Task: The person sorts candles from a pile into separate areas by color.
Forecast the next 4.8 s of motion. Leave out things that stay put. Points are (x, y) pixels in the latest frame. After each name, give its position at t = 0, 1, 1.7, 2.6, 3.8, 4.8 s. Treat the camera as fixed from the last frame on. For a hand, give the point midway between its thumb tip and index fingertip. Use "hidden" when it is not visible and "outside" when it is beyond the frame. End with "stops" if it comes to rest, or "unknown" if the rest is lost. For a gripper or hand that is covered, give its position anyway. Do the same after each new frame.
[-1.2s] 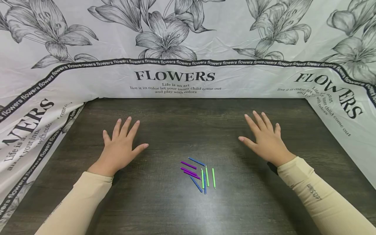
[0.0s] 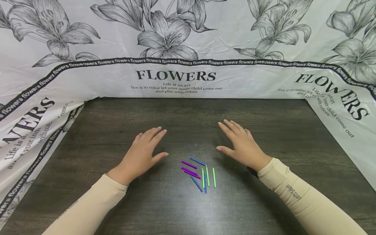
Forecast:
blue candle: (197, 162) (197, 162) (197, 162) (196, 160) (197, 161) (194, 149)
left hand: (164, 143) (191, 176) (194, 184) (194, 181) (190, 183) (190, 183)
right hand: (217, 136) (205, 145) (199, 158) (199, 163) (201, 165) (199, 151)

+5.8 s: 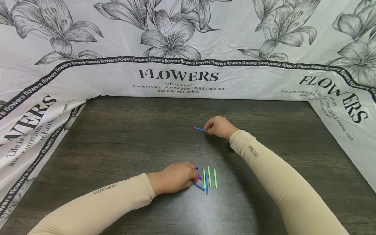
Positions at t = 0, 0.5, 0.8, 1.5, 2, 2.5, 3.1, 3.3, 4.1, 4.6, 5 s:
right hand: (204, 132) (206, 128) (207, 126) (208, 125) (208, 125) (207, 125) (207, 118) (206, 116) (208, 129) (208, 146) (209, 159)

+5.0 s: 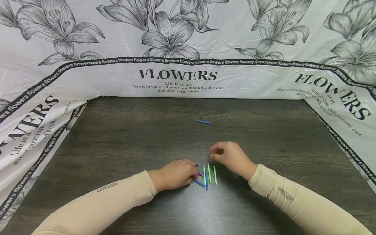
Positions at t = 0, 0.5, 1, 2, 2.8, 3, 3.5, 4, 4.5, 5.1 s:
blue candle: (199, 183) (200, 181) (199, 181) (199, 181) (197, 181) (197, 181) (197, 181) (196, 182) (196, 181) (193, 174)
left hand: (191, 180) (192, 180) (191, 180) (190, 179) (188, 180) (188, 180) (188, 180) (187, 180) (188, 180) (186, 174)
right hand: (210, 155) (210, 169) (208, 180) (206, 187) (207, 186) (208, 186) (208, 185) (209, 184) stops

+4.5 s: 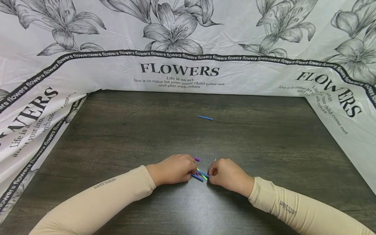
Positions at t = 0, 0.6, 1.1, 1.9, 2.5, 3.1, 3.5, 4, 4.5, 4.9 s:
blue candle: (197, 178) (194, 171) (193, 158) (195, 135) (195, 126) (197, 121) (198, 119) (201, 119) (204, 119) (204, 119)
left hand: (189, 176) (187, 170) (186, 158) (187, 136) (188, 126) (190, 121) (191, 120) (195, 119) stops

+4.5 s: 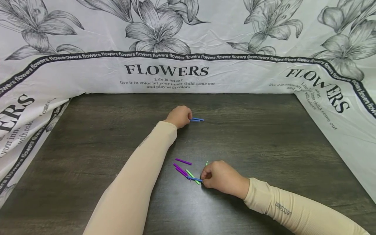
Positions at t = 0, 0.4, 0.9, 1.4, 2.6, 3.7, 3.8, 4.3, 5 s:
blue candle: (194, 121) (195, 121) (196, 120) (196, 120) (195, 121) (193, 126) (194, 127) stops
left hand: (187, 120) (186, 120) (188, 120) (188, 120) (188, 119) (185, 121) (185, 122) (189, 128) (187, 129)

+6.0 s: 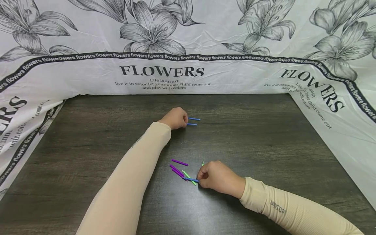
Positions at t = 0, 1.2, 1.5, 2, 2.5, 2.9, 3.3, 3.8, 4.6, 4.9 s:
left hand: (183, 125) (182, 120) (182, 120) (182, 120) (183, 120) (182, 118) (183, 116) (179, 122) (179, 143) (180, 149)

